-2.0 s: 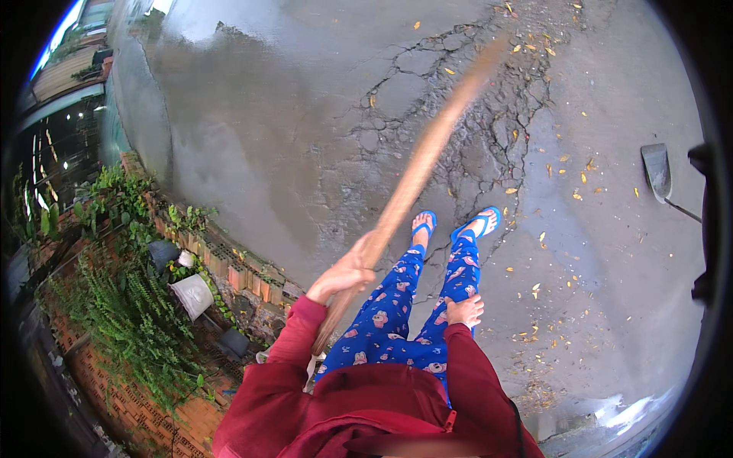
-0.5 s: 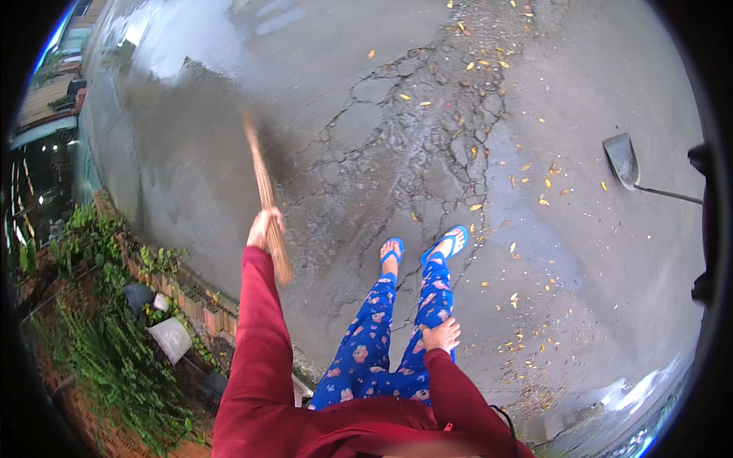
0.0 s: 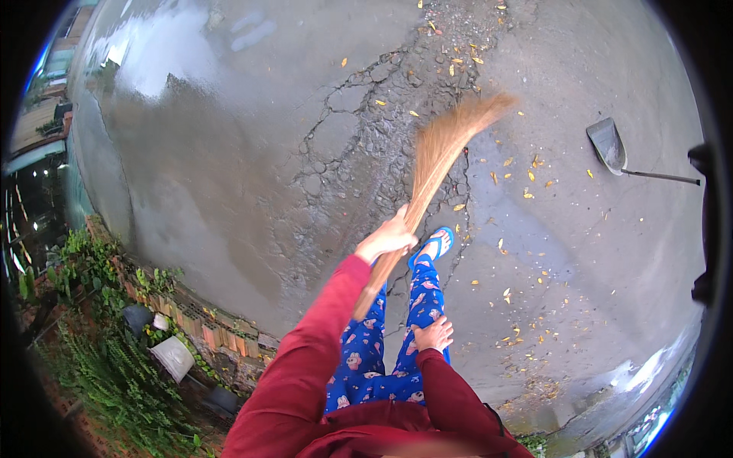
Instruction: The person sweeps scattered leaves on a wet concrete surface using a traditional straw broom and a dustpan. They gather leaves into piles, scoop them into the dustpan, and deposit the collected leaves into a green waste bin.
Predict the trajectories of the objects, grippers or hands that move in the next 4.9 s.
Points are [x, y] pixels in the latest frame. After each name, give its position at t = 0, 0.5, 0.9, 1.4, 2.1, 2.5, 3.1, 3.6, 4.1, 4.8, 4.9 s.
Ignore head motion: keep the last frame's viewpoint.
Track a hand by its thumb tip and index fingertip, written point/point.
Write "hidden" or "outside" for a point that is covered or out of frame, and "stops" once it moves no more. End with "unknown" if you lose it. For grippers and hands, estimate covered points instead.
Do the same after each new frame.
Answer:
straw broom: [426, 183] [411, 175] [388, 170] [422, 200] [448, 142] [442, 112] [367, 119] [389, 122] [247, 162] [410, 96] [376, 96]
left hand: [408, 243]/[399, 205] [411, 228]/[400, 201] [399, 231]/[388, 212] [366, 286]/[369, 237] [399, 207]/[398, 164] [444, 156]/[429, 140] [346, 195]/[337, 155] [373, 178]/[361, 146] [263, 215]/[257, 201] [397, 151]/[390, 124] [357, 168]/[352, 137]
right hand: [415, 329]/[443, 321] [416, 327]/[444, 322] [416, 327]/[443, 322] [420, 324]/[447, 318] [422, 325]/[447, 319] [431, 300]/[457, 300] [451, 261]/[483, 265] [440, 246]/[472, 240] [465, 256]/[499, 253] [443, 248]/[480, 237] [443, 247]/[478, 237]

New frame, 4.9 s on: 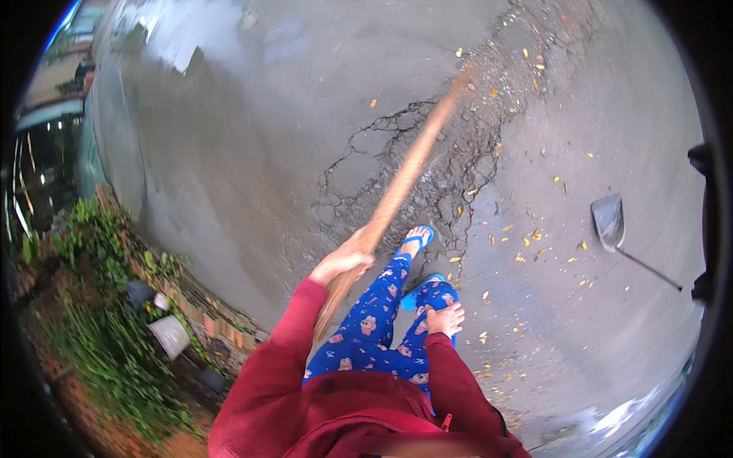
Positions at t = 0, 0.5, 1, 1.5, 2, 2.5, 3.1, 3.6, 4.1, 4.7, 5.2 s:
straw broom: [397, 192] [326, 120] [486, 183] [477, 153] [497, 179] [482, 72] [524, 73] [558, 112] [555, 64] [560, 134] [514, 226]
left hand: [371, 261]/[371, 224] [340, 137]/[340, 140] [452, 227]/[455, 188] [467, 196]/[458, 161] [447, 236]/[450, 186] [485, 100]/[480, 98] [515, 105]/[502, 70] [532, 130]/[522, 98] [547, 79]/[543, 69] [549, 161]/[544, 133] [470, 258]/[485, 214]
right hand: [429, 309]/[459, 306] [427, 324]/[454, 326] [425, 319]/[452, 321] [421, 320]/[446, 323] [432, 293]/[464, 296] [469, 283]/[496, 283] [484, 279]/[506, 278] [487, 272]/[507, 274] [485, 274]/[505, 278] [465, 280]/[487, 285] [485, 311]/[479, 311]

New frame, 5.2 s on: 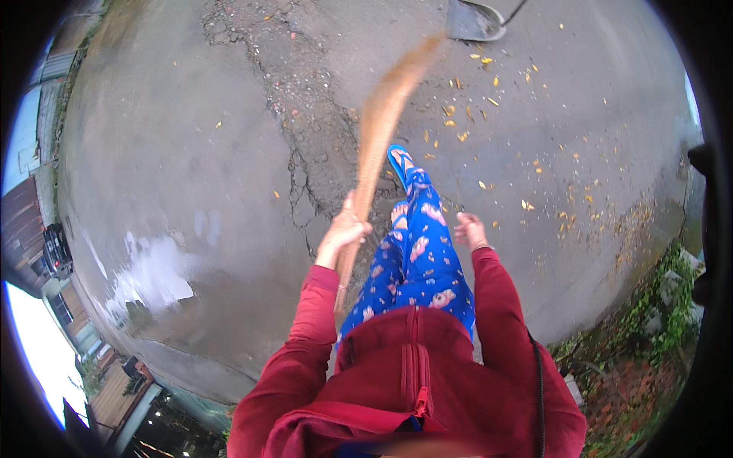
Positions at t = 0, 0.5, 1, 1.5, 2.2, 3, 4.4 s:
straw broom: [370, 169] [401, 182] [430, 238] [473, 238] [457, 260] [491, 259] [470, 315]
left hand: [367, 225]/[348, 191] [419, 214]/[409, 208] [441, 280]/[426, 257] [485, 266]/[473, 251] [470, 283]/[465, 279] [502, 284]/[492, 271] [483, 325]/[473, 318]
right hand: [457, 216]/[461, 217] [551, 356]/[553, 357] [568, 359]/[566, 358] [578, 336]/[580, 332] [565, 331]/[566, 325] [534, 291]/[524, 296] [484, 356]/[483, 355]

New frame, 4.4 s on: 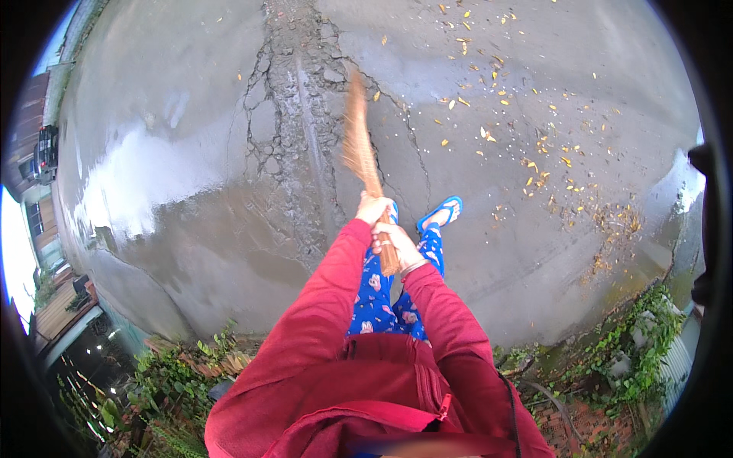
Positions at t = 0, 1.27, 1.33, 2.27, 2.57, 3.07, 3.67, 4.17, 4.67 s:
straw broom: [368, 169] [407, 179] [398, 176] [346, 202] [461, 207] [348, 193] [419, 180] [333, 182] [341, 180]
left hand: [391, 209]/[380, 198] [399, 233]/[395, 210] [390, 244]/[386, 217] [372, 238]/[370, 238] [467, 252]/[454, 235] [377, 232]/[370, 225] [416, 248]/[406, 221] [345, 226]/[336, 211] [350, 228]/[345, 212]
right hand: [377, 233]/[376, 234] [367, 254]/[367, 255] [358, 268]/[358, 267] [358, 264]/[357, 267] [448, 270]/[447, 273] [367, 261]/[367, 264] [386, 274]/[384, 273] [319, 252]/[320, 254] [323, 252]/[323, 253]

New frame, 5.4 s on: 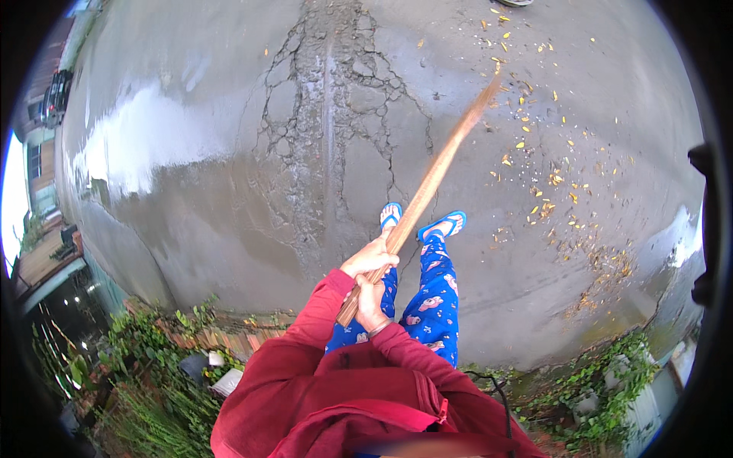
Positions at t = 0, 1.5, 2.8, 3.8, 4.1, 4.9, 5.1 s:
straw broom: [424, 197] [560, 184] [427, 12] [476, 44] [510, 36] outside outside
left hand: [394, 258]/[394, 227] [528, 212]/[528, 191] [429, 53]/[407, 39] [506, 89]/[474, 84] [524, 80]/[494, 66] [453, 16]/[447, 16] outside
right hand: [357, 275]/[356, 275] [505, 201]/[502, 201] [425, 44]/[421, 49] [509, 78]/[510, 82] [507, 77]/[505, 80] outside outside

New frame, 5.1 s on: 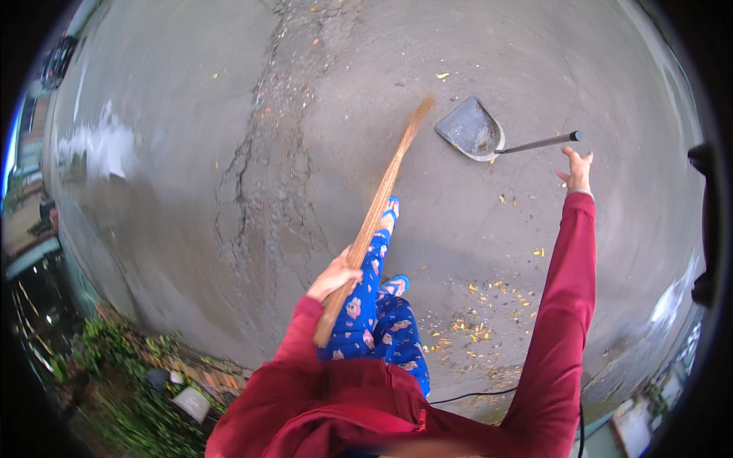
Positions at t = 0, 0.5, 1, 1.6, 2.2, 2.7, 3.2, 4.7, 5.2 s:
straw broom: [373, 218] [369, 98] [503, 251] [517, 137] [533, 346] [502, 361] [516, 366] [564, 90] [540, 282]
gray long-handled dustpan: [474, 132] [483, 164] [423, 320] [355, 316] [357, 306] stops
left hand: [364, 274]/[361, 246] [375, 139]/[363, 124] [472, 266]/[481, 241] [509, 156]/[502, 156] [520, 345]/[527, 338] [484, 364]/[483, 363] [532, 346]/[527, 343] [582, 299]/[568, 302] [613, 329]/[604, 327]
right hand: [563, 146]/[581, 150] [564, 241]/[558, 241] [444, 408]/[437, 404] [345, 397]/[343, 383] [327, 385]/[321, 376] [379, 310]/[374, 306] [566, 339]/[555, 329] [593, 120]/[595, 121] [582, 276]/[581, 270]

